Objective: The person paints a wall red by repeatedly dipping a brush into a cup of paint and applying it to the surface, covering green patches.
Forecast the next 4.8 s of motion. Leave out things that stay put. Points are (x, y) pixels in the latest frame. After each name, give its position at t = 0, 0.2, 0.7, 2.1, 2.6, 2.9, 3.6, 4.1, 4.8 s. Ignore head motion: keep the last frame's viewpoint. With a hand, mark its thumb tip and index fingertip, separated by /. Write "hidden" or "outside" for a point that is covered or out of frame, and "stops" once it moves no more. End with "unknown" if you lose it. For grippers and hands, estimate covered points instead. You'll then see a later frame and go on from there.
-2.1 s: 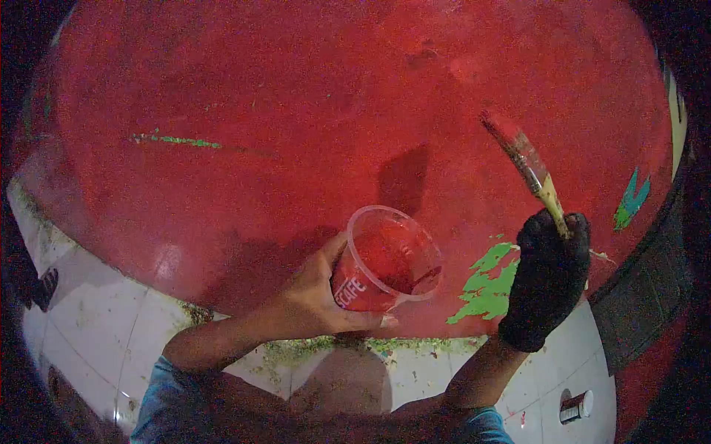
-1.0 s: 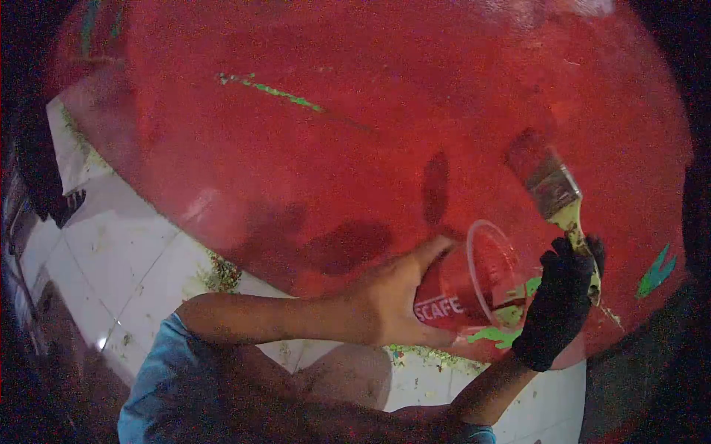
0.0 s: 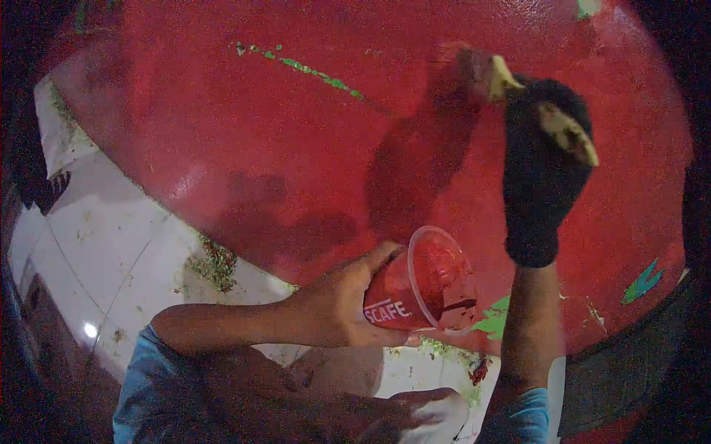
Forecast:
clear plastic Nescafe cup of red paint: (419, 284) (417, 291) (422, 301) hidden (427, 313) (426, 313) (423, 301) (426, 295) (424, 290)
paintbrush with yellow handle: (509, 84) (549, 75) (516, 57) (581, 124) (587, 129) (517, 158) (549, 232) (554, 244) (546, 251)
left hand: (413, 346)/(415, 259) (410, 349)/(414, 261) (412, 361)/(420, 273) unknown
right hand: (517, 99)/(533, 81) (544, 92)/(557, 66) (518, 78)/(520, 66) (578, 145)/(582, 130) (585, 150)/(590, 138) (526, 174)/(522, 161) (560, 245)/(572, 235) (579, 264)/(584, 245) (570, 270)/(577, 254)

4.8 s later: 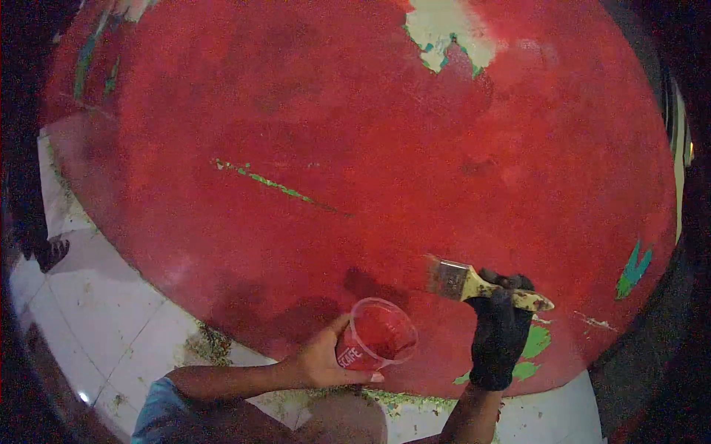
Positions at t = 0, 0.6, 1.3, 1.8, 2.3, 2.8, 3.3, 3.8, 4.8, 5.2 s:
clear plastic Nescafe cup of red paint: (375, 337) (372, 334) (380, 345) (378, 355) (377, 354) (376, 352) (373, 353) (368, 338) (326, 290) (306, 261)
paintbrush with yellow handle: (474, 285) (480, 289) (470, 313) (435, 338) (405, 331) (400, 331) (405, 326) (432, 306) (393, 276) (383, 244)
right hand: (500, 293)/(508, 278) (497, 294)/(509, 279) (506, 298)/(507, 280) (466, 325)/(466, 310) (405, 323)/(415, 304) (409, 313)/(415, 295) (422, 303)/(425, 286) (457, 302)/(453, 275) (401, 292)/(415, 268) (394, 264)/(399, 247)

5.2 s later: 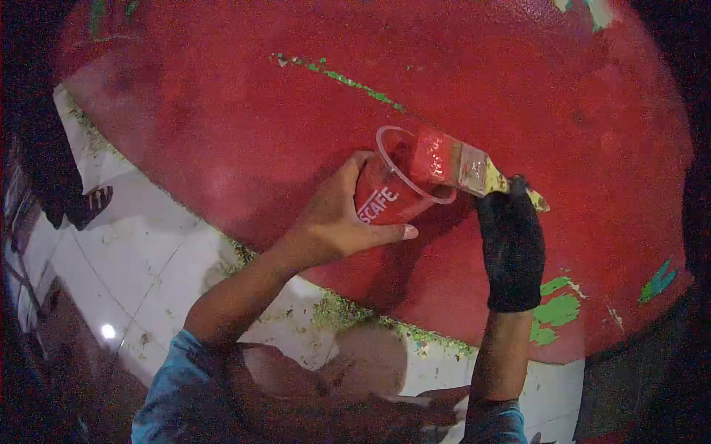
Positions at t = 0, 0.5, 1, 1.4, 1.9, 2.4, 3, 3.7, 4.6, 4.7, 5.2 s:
clear plastic Nescafe cup of red paint: (400, 183) (355, 178) (287, 179) (207, 145) (313, 11) (249, 77) (220, 89) (247, 87) (262, 83) (260, 85) (269, 84)
paintbrush with yellow handle: (484, 175) (446, 119) (475, 117) (365, 128) (360, 143) (389, 129) (353, 121) (405, 109) (357, 144) (425, 126) (362, 175)
left hand: (412, 234)/(379, 160) (362, 222)/(332, 161) (301, 228)/(271, 165) (244, 171)/(202, 130) (354, 27)/(316, 23) (271, 84)/(242, 57) (225, 129)/(219, 72) (256, 133)/(238, 66) (278, 128)/(259, 70) (279, 122)/(259, 66) (285, 125)/(259, 77)
right hand: (495, 202)/(499, 182) (474, 130)/(485, 117) (473, 140)/(481, 129) (351, 158)/(350, 129) (343, 190)/(342, 166) (365, 159)/(378, 148) (344, 157)/(351, 145) (400, 131)/(404, 121) (398, 155)/(392, 143) (431, 148)/(431, 134) (373, 199)/(363, 191)

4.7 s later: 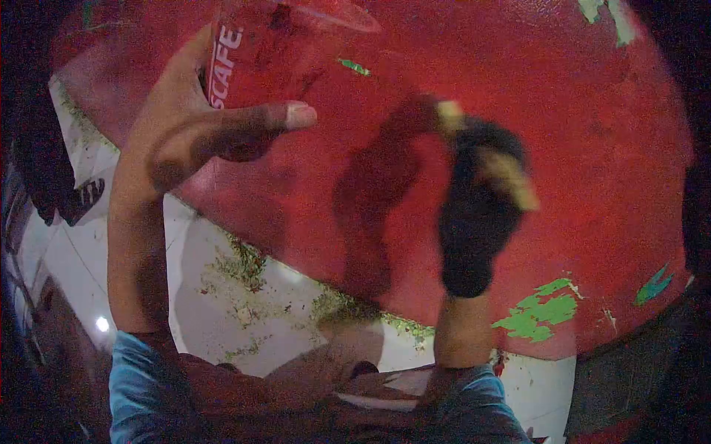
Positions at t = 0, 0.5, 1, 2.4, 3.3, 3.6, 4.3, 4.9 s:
clear plastic Nescafe cup of red paint: (274, 64) (283, 65) (318, 77) (289, 88) (366, 248) (334, 281) (302, 276) (308, 275)
paintbrush with yellow handle: (458, 124) (384, 173) (403, 180) (325, 201) (448, 191) (466, 185) (354, 253) (332, 252)
left hand: (297, 110)/(272, 43) (302, 114)/(270, 56) (347, 119)/(310, 50) (313, 130)/(280, 72) (360, 301)/(356, 217) (327, 330)/(323, 246) (307, 322)/(290, 243) (310, 318)/(295, 247)
right hand: (462, 148)/(464, 134) (395, 201)/(385, 192) (426, 198)/(425, 196) (323, 224)/(313, 211) (486, 170)/(479, 145) (508, 180)/(514, 150) (421, 217)/(413, 195) (367, 238)/(359, 210)

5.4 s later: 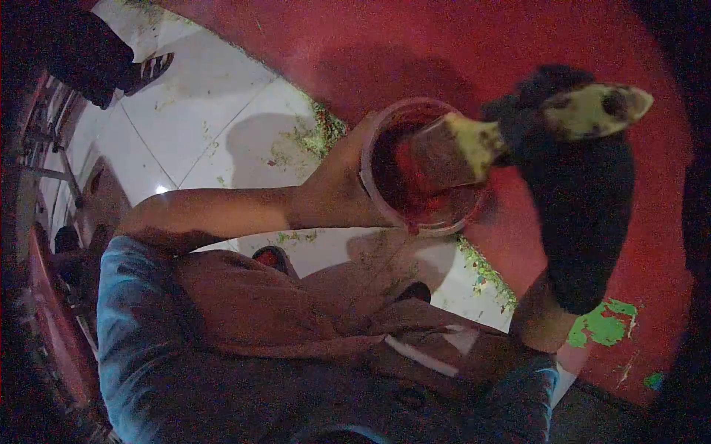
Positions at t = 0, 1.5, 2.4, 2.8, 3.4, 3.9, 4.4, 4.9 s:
clear plastic Nescafe cup of red paint: (423, 168) (443, 70) (441, 24) (416, 20) outside outside outside outside
paintbrush with yellow handle: (494, 142) (550, 77) (558, 42) hidden hidden hidden outside hidden
left hand: (408, 232)/(416, 116) (454, 160)/(431, 13) (452, 124)/outside (423, 106)/outside (357, 53)/outside (275, 5)/outside unknown
right hand: (506, 153)/(511, 106) (625, 96)/(595, 72) (611, 85)/(598, 61) unknown

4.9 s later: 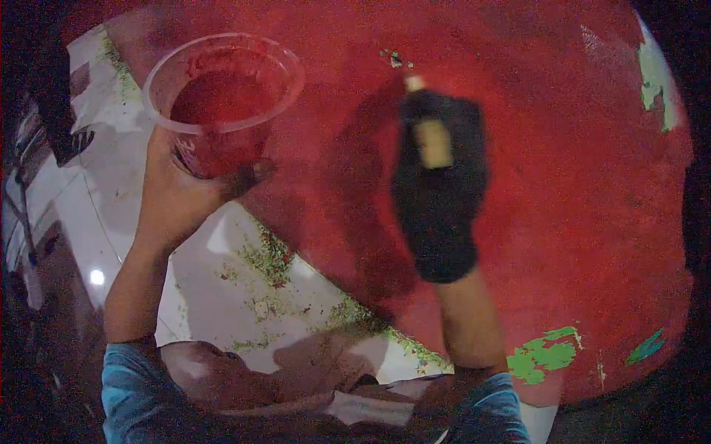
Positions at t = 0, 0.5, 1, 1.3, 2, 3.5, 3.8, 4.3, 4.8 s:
clear plastic Nescafe cup of red paint: (222, 108) (272, 135) (287, 148) (296, 151) (314, 164) (344, 186) (374, 231) (389, 261) (384, 268)
paintbrush with yellow handle: (419, 94) (487, 118) (559, 145) (559, 139) (575, 155) (572, 151) (542, 200) (471, 252) (447, 250)
left hand: (264, 171)/(217, 93) (300, 202)/(256, 113) (306, 213)/(276, 135) (309, 212)/(281, 137) (328, 223)/(302, 150) (356, 241)/(336, 154) (373, 286)/(364, 194) (384, 309)/(384, 216) (372, 316)/(379, 229)
right hand: (420, 118)/(414, 106) (495, 147)/(489, 131) (570, 165)/(569, 153) (556, 179)/(553, 158) (578, 179)/(582, 163) (571, 182)/(573, 168) (563, 214)/(570, 197) (483, 248)/(492, 219) (449, 226)/(457, 209)

